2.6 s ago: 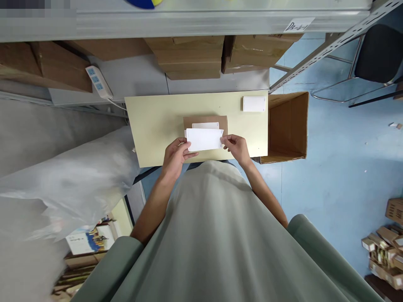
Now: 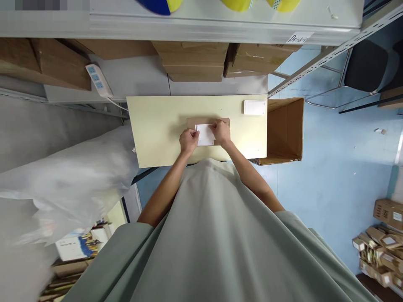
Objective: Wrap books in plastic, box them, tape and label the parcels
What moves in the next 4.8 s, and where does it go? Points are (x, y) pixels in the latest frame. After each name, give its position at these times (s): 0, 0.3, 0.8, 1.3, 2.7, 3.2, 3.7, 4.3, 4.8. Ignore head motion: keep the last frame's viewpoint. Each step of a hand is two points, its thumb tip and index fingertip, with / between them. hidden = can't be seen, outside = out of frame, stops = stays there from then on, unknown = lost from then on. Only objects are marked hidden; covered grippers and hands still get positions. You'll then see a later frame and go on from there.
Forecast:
white shipping label: (207, 134) (208, 135) (208, 134) (208, 134) (205, 133) (208, 132) (225, 148) (238, 162) (274, 158)
small brown cardboard parcel: (208, 131) (208, 131) (208, 131) (208, 131) (208, 131) (210, 131) (229, 157) (240, 166) (282, 161)
left hand: (198, 132)/(198, 135) (197, 131)/(198, 134) (197, 134)/(197, 136) (198, 139)/(196, 136) (200, 137)/(194, 135) (199, 138)/(190, 138) (216, 163)/(213, 160) (223, 163)/(218, 162) (266, 157)/(259, 155)
right hand: (211, 126)/(210, 130) (203, 133)/(203, 136) (201, 130)/(201, 131) (202, 135)/(203, 136) (211, 125)/(210, 127) (227, 136)/(231, 131) (243, 157)/(244, 153) (254, 160)/(255, 158) (289, 155)/(280, 154)

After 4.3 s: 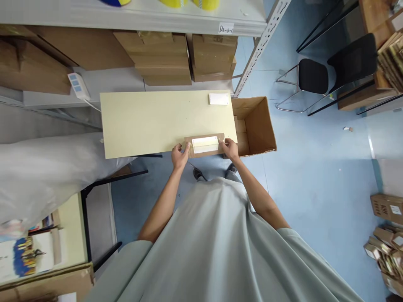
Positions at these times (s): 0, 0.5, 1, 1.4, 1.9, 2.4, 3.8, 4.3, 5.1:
white shipping label: (205, 144) (240, 138) (267, 132) (262, 129) (248, 128) (240, 122) hidden hidden hidden
small brown cardboard parcel: (205, 145) (244, 136) (272, 127) (265, 124) (249, 125) (241, 120) (284, 105) hidden hidden
left hand: (189, 144)/(186, 146) (229, 133)/(223, 133) (261, 127)/(258, 123) (259, 124)/(258, 118) (247, 127)/(247, 120) (238, 125)/(239, 119) (259, 131)/(253, 130) (171, 196)/(172, 184) outside/(23, 277)
right hand: (220, 140)/(223, 140) (253, 134)/(248, 137) (273, 138)/(271, 141) (264, 139)/(264, 138) (247, 136)/(248, 136) (238, 130)/(239, 129) (280, 120)/(268, 122) (198, 175)/(196, 171) outside/(26, 235)

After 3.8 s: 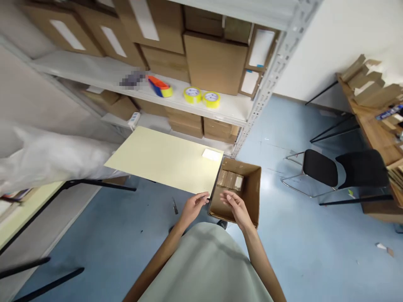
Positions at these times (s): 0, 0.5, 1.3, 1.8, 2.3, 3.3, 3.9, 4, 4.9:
cookbook with orange and blue title: hidden outside outside outside outside outside outside outside (107, 122)
left hand: (208, 197)/(210, 194) (81, 223)/(100, 212) outside outside outside outside outside outside (99, 129)/(102, 134)
right hand: (227, 195)/(223, 192) (113, 214)/(123, 209) outside outside outside outside outside outside/(15, 150) (105, 143)/(111, 137)

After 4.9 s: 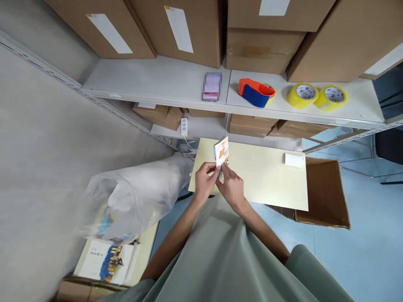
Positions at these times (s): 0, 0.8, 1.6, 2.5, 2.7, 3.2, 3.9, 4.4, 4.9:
cookbook with orange and blue title: (221, 153) (224, 156) (224, 161) (216, 170) (218, 169) (217, 171) (212, 165) (217, 163) (226, 161)
left hand: (222, 165)/(217, 167) (209, 167)/(207, 166) (228, 178)/(227, 172) (203, 176)/(200, 171) (202, 177)/(199, 174) (198, 174)/(191, 171) (203, 170)/(198, 171) (208, 161)/(203, 167) (222, 169)/(223, 169)
right hand: (218, 175)/(218, 166) (237, 165)/(233, 165) (227, 167)/(226, 173) (229, 172)/(224, 170) (230, 172)/(226, 170) (230, 171)/(227, 168) (227, 168)/(230, 168) (231, 161)/(233, 169) (231, 165)/(231, 163)

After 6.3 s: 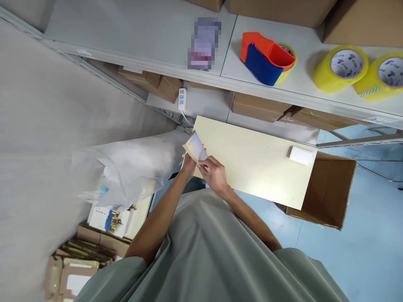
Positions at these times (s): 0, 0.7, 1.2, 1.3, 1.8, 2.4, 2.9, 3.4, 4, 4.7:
cookbook with orange and blue title: (196, 148) (206, 141) (205, 135) stops
long translucent plastic wrapping sheet: hidden hidden hidden hidden (123, 164) (123, 164) (120, 167) (75, 176) outside (4, 144)
left hand: (203, 150)/(204, 147) (192, 143)/(193, 140) (181, 152)/(182, 148) (176, 159)/(177, 156) (122, 186)/(132, 178) (112, 177)/(115, 171) (119, 170)/(125, 163) (51, 199)/(60, 195) (24, 210)/(22, 197) (35, 192)/(56, 188)
right hand: (197, 163)/(195, 166) (210, 142)/(212, 145) (207, 145)/(210, 145) (204, 148)/(206, 147) (173, 158)/(180, 154) (75, 197)/(91, 189) (67, 198)/(87, 191) (41, 204)/(65, 186) outside outside

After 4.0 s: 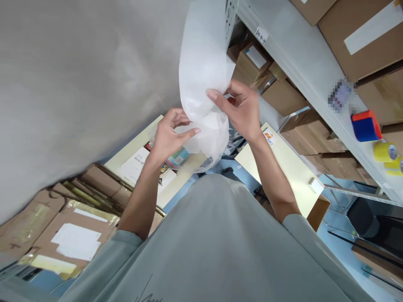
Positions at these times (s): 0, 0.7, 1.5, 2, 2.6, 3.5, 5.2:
long translucent plastic wrapping sheet: (203, 75) (325, 101) (299, 154) (289, 163) (278, 166) (282, 165) (269, 173)
left hand: (202, 129)/(190, 114) (249, 125)/(237, 126) (304, 159)/(300, 159) (306, 168)/(301, 168) (285, 158)/(280, 157) (275, 164)/(276, 164) (264, 150)/(258, 147)
right hand: (209, 91)/(212, 100) (397, 105)/(382, 101) (343, 186)/(344, 183) (306, 170)/(303, 166) (303, 187)/(298, 185) (305, 196)/(301, 186) (274, 172)/(273, 164)

